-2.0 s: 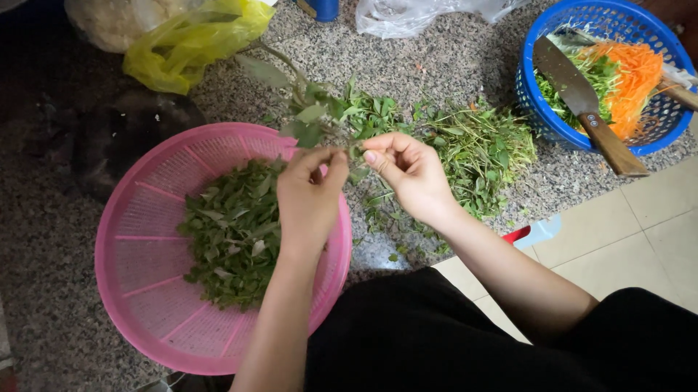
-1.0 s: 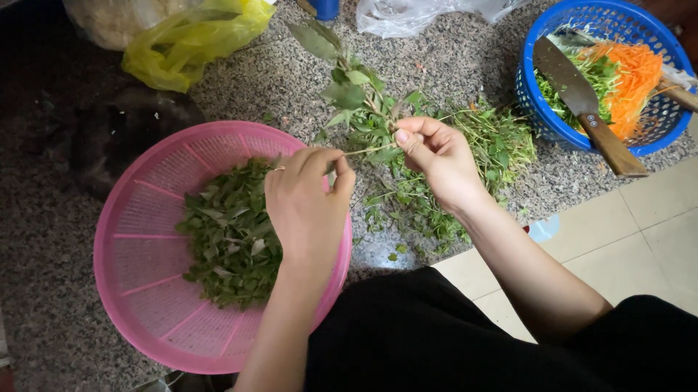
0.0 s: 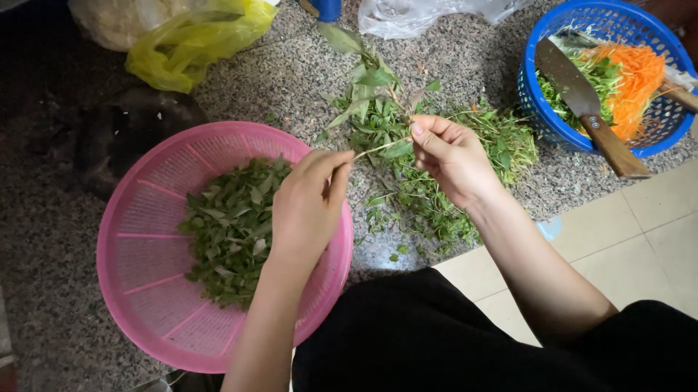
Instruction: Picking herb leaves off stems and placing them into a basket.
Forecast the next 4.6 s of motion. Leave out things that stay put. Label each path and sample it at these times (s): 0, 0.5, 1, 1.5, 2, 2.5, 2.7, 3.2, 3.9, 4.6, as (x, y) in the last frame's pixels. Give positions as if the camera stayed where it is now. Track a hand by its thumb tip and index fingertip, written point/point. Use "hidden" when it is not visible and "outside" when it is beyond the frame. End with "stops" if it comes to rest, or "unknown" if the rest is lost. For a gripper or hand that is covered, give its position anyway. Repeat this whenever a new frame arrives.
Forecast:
long-stemmed herb sprig: (384, 100) (376, 112) (383, 109) (380, 127) (378, 137) (371, 120) (369, 127) (372, 141) (366, 113) (360, 128)
left hand: (350, 171)/(352, 160) (327, 162)/(328, 154) (283, 162)/(284, 155) (365, 119)/(372, 122) (349, 131)/(345, 131) (288, 141)/(285, 136) (351, 137)/(364, 121) (352, 130)/(350, 159) (274, 131)/(274, 128) (338, 134)/(340, 133)
right hand: (414, 126)/(411, 127) (404, 133)/(400, 133) (423, 143)/(410, 143) (412, 152)/(403, 164) (411, 156)/(398, 165) (413, 144)/(410, 139) (404, 147)/(400, 143) (402, 149)/(403, 148) (414, 137)/(408, 134) (409, 144)/(406, 142)

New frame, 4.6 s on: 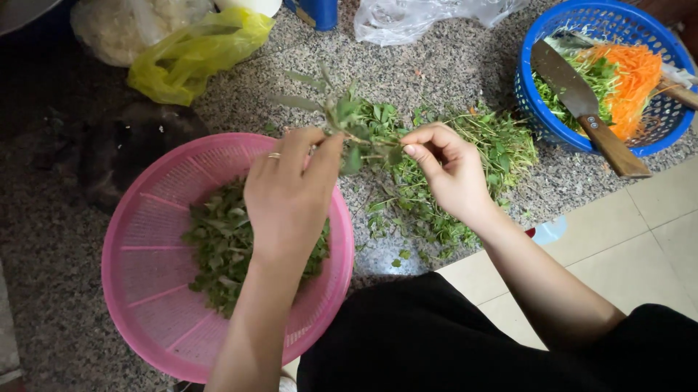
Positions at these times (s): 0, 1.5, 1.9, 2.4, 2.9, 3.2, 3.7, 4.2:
long-stemmed herb sprig: (356, 133) (348, 127) (352, 126) (350, 145) (349, 148) (347, 137) (342, 147) (342, 146)
left hand: (333, 140)/(335, 139) (345, 161)/(344, 151) (250, 184)/(245, 194) (316, 154)/(321, 159) (308, 145)/(308, 152) (267, 191)/(263, 180) (309, 152)/(303, 134) (299, 150)/(305, 140)
right hand: (406, 147)/(402, 145) (403, 151)/(399, 150) (420, 143)/(413, 145) (403, 155)/(400, 155) (401, 157)/(396, 156) (412, 148)/(405, 149) (404, 157)/(398, 156) (401, 158)/(396, 158)

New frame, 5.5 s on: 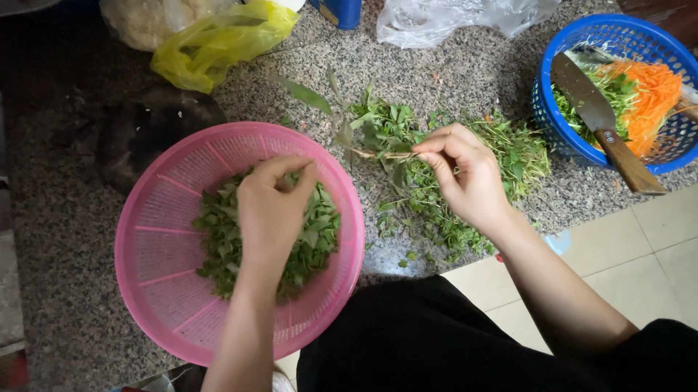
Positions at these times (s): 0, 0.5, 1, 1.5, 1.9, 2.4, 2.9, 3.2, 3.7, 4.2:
long-stemmed herb sprig: (362, 142) (362, 144) (363, 159) (370, 167) (366, 158) (383, 165) (384, 159) (385, 157) (395, 167) (442, 132)
left hand: (314, 174)/(310, 165) (310, 142)/(310, 122) (319, 137)/(318, 136) (325, 157)/(325, 160) (291, 162)/(293, 159) (336, 186)/(353, 170) (323, 180)/(332, 171) (310, 157)/(315, 153) (228, 161)/(228, 154) (269, 224)/(262, 216)
right hand: (422, 149)/(416, 151) (424, 149)/(417, 150) (421, 156)/(415, 158) (421, 153)/(414, 156) (418, 155)/(413, 157) (418, 155)/(412, 159) (434, 143)/(431, 147) (428, 151)/(423, 155) (426, 167)/(419, 171) (457, 138)/(453, 135)

